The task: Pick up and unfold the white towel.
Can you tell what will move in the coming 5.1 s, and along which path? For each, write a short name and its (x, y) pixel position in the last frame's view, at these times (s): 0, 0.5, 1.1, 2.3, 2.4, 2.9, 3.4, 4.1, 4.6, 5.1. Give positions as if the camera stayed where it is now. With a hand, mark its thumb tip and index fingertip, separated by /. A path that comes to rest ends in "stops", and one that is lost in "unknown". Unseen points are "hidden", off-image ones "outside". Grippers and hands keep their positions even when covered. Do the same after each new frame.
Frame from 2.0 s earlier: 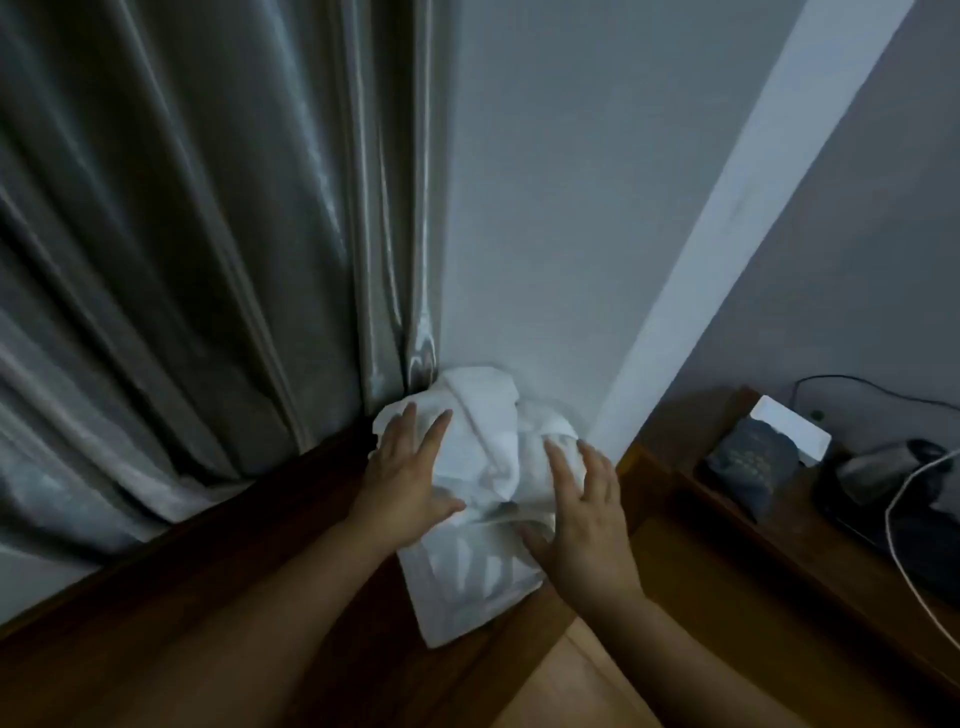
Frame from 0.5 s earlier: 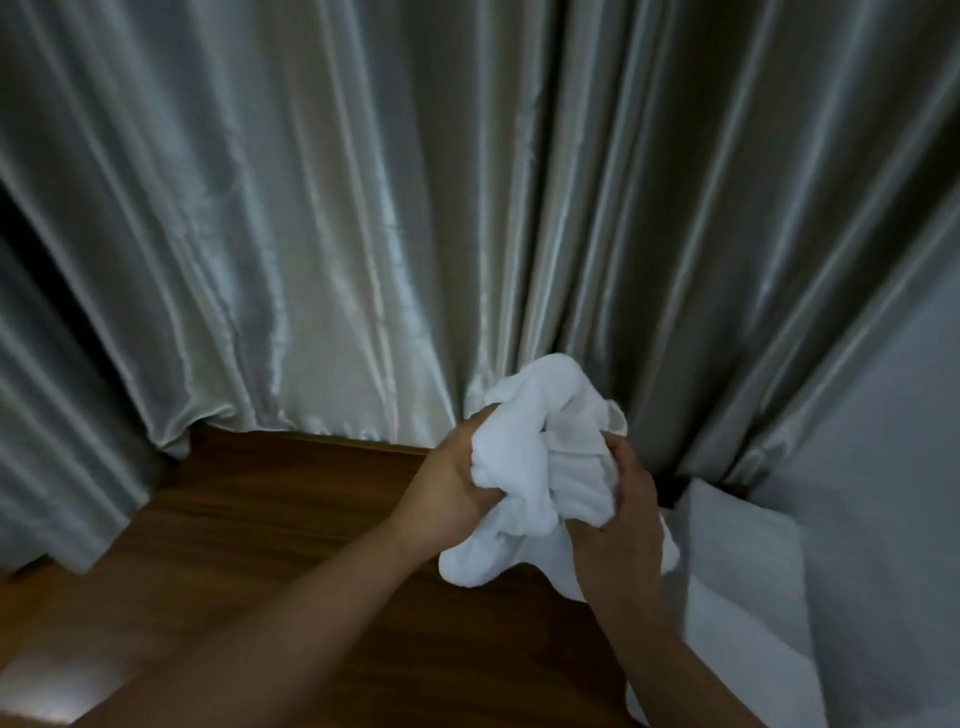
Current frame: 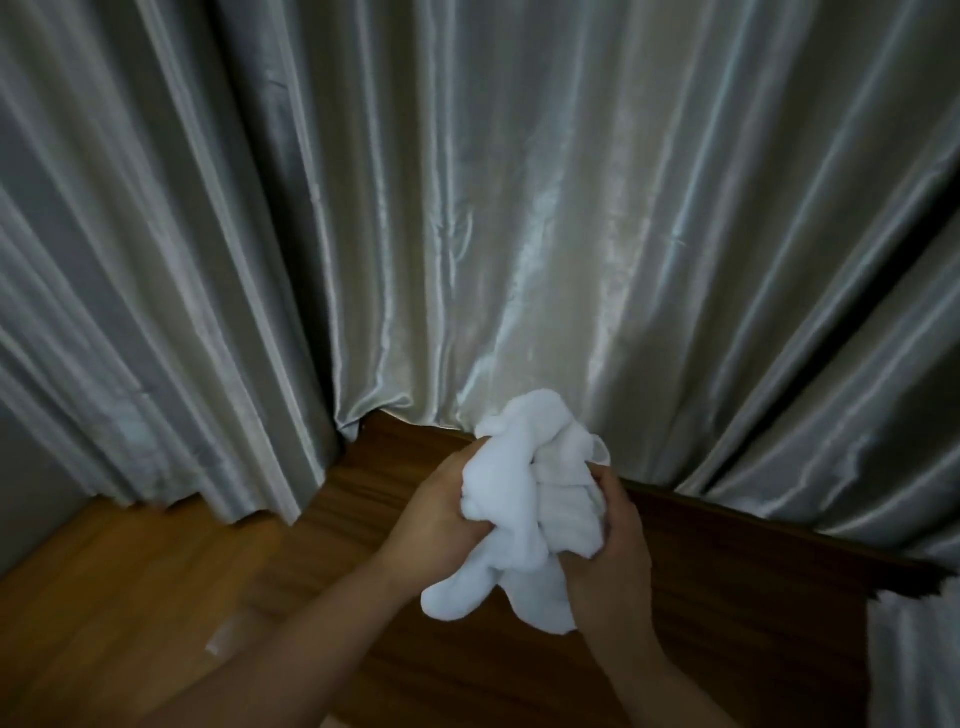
white towel with hotel logo: (525, 473) (397, 416) (378, 466) (343, 400) (343, 383) (346, 388) (421, 384) (623, 475) (614, 511) (596, 591)
white towel: (528, 585) (403, 508) (445, 507) (431, 530) stops
left hand: (522, 515)/(496, 436) (391, 452)/(368, 406) (343, 478)/(360, 469) (340, 348)/(342, 340) (336, 323)/(340, 317) (358, 305)/(379, 280) (400, 292)/(420, 274) (488, 335)/(508, 337) (508, 320)/(524, 324) (497, 446)/(472, 445)
right hand: (550, 518)/(587, 470) (415, 442)/(425, 401) (395, 506)/(412, 467) (370, 422)/(406, 401) (314, 440)/(375, 388) (376, 323)/(375, 321) (460, 280)/(471, 297) (750, 401)/(759, 419) (771, 550)/(797, 566) (757, 635)/(796, 657)

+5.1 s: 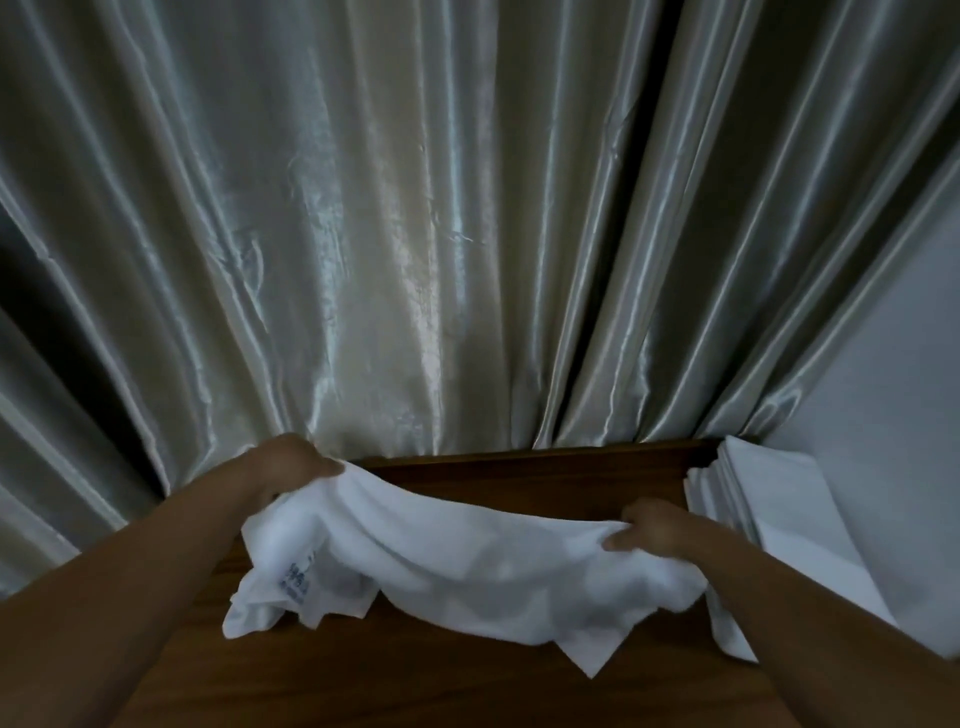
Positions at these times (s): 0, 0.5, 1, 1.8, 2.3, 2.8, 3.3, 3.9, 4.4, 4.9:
white towel with hotel logo: (473, 563) (480, 560) (482, 546) (480, 555) (468, 556) (475, 570) (471, 560) (497, 559) (510, 517) (511, 485)
left hand: (345, 467)/(322, 473) (407, 449)/(406, 452) (452, 445)/(470, 438) (458, 454)/(480, 433) (462, 429)/(448, 448) (483, 448)/(471, 435) (472, 445)/(463, 453) (478, 451)/(465, 431) (492, 480)/(491, 473) (437, 543)/(406, 531)
right hand: (602, 541)/(631, 546) (527, 443)/(533, 458) (478, 439)/(473, 439) (484, 447)/(474, 451) (485, 434)/(481, 430) (473, 453)/(479, 446) (475, 448)/(477, 432) (484, 450)/(482, 440) (510, 398)/(510, 392) (588, 331)/(587, 324)

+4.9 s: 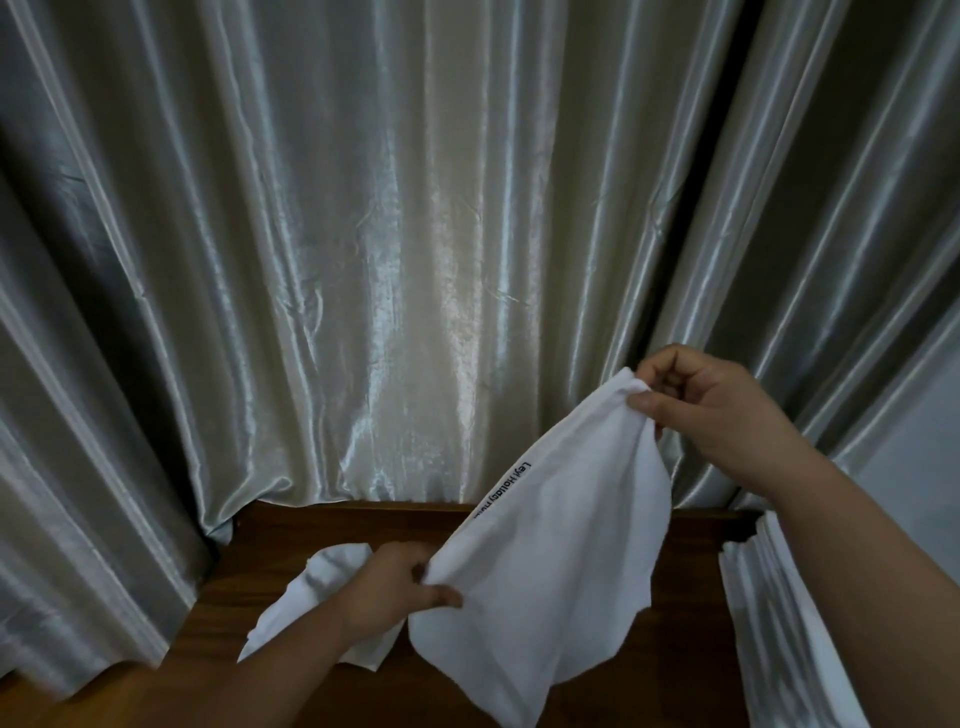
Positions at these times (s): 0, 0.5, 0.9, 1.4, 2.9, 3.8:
white towel with hotel logo: (547, 548) (524, 538) (509, 518) (516, 526) (574, 537) (547, 537)
left hand: (467, 600)/(435, 584) (416, 494)/(385, 503) (425, 425)/(394, 436) (440, 453)/(401, 446) (454, 545)/(457, 542) (397, 465)/(405, 443)
right hand: (633, 401)/(632, 395) (689, 434)/(671, 396) (697, 457)/(691, 446) (691, 486)/(691, 475) (606, 392)/(599, 384) (673, 474)/(682, 465)

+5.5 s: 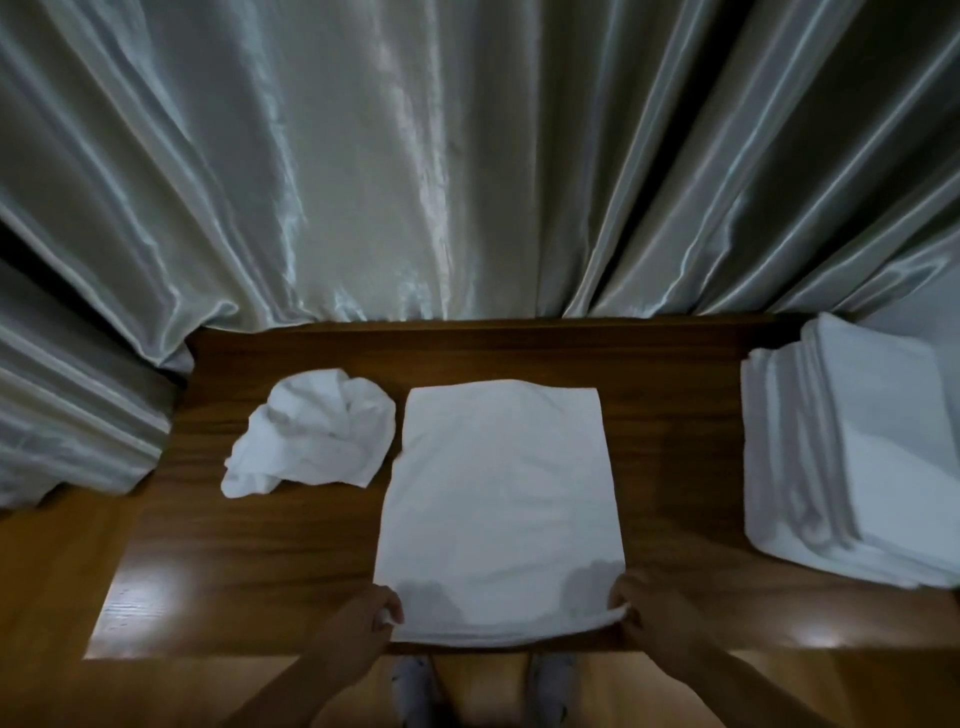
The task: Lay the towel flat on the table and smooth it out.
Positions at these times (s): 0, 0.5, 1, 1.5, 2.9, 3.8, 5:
left hand: (376, 637)/(400, 625) (394, 450)/(389, 444) (409, 392)/(406, 383) (405, 397)/(393, 378) (407, 651)/(403, 633) (377, 653)/(389, 644) (381, 621)/(396, 605)
right hand: (625, 626)/(620, 618) (552, 561)/(555, 538) unknown

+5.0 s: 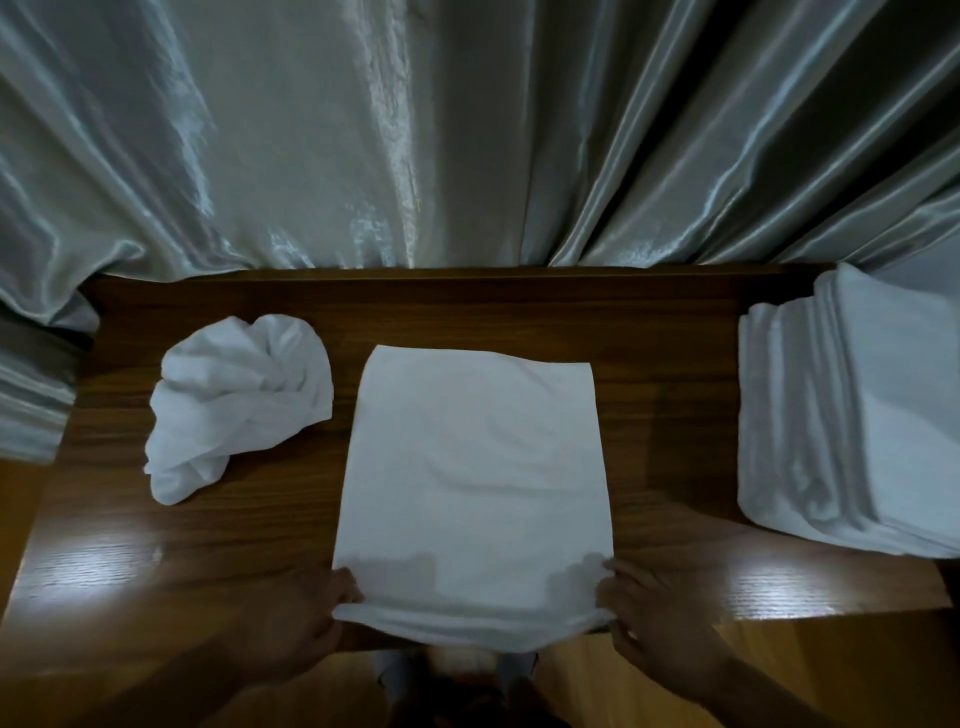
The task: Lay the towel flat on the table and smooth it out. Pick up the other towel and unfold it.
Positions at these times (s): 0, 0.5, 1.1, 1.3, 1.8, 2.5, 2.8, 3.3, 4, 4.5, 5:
white towel with hotel logo: (475, 488) (475, 418) (479, 417) (479, 419) (477, 417) (481, 414) (432, 400) (233, 363) (120, 417) outside outside
white towel: (235, 398) (235, 398) (235, 398) (235, 398) (235, 398) (235, 398) (186, 394) outside (124, 389) (443, 399) (557, 334)
left hand: (342, 627)/(359, 608) (351, 348)/(349, 344) (383, 369)/(364, 355) (372, 398)/(357, 361) (430, 419)/(422, 371) (278, 431)/(229, 347) (182, 416)/(168, 373) outside (100, 440)/(75, 379) (381, 380)/(378, 311) (369, 301)/(390, 275)
right hand: (612, 641)/(598, 618) (604, 360)/(602, 358) (588, 379)/(599, 390) (594, 394)/(600, 403) (497, 415)/(510, 370) (456, 470)/(465, 413) (411, 451)/(423, 398) (202, 415)/(217, 360) unknown

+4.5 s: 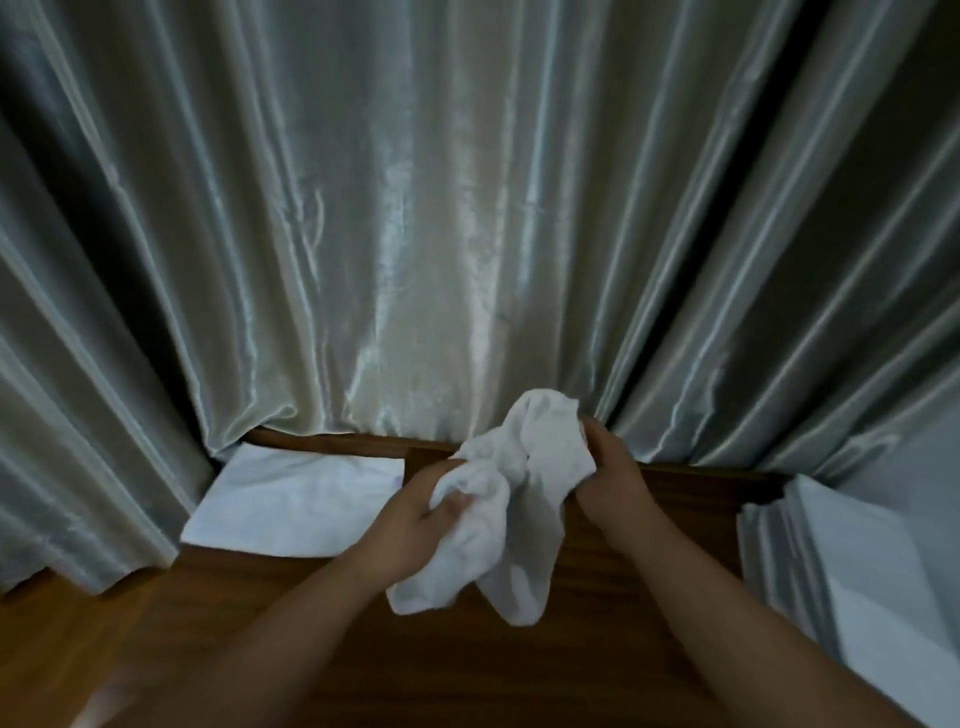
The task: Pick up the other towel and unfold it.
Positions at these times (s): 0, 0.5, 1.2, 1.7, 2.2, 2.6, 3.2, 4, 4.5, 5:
white towel: (502, 503) (567, 468) (579, 460) (542, 532) (548, 557) (544, 533) (567, 496) (538, 559) (530, 517) (556, 536)
left hand: (473, 487)/(471, 456) (476, 445)/(478, 438) (595, 450)/(578, 412) (532, 370)/(549, 382) (574, 443)/(575, 424) (521, 445)/(531, 439) (393, 487)/(411, 473) (443, 449)/(447, 457) (471, 413)/(481, 372) (528, 479)/(526, 481)
right hand: (551, 445)/(539, 427) (647, 358)/(652, 365) (665, 179)/(614, 180) (624, 375)/(609, 381) (586, 417)/(560, 358) (589, 395)/(595, 387) (634, 338)/(660, 330) (650, 425)/(651, 439) (589, 428)/(545, 412) (587, 403)/(567, 391)

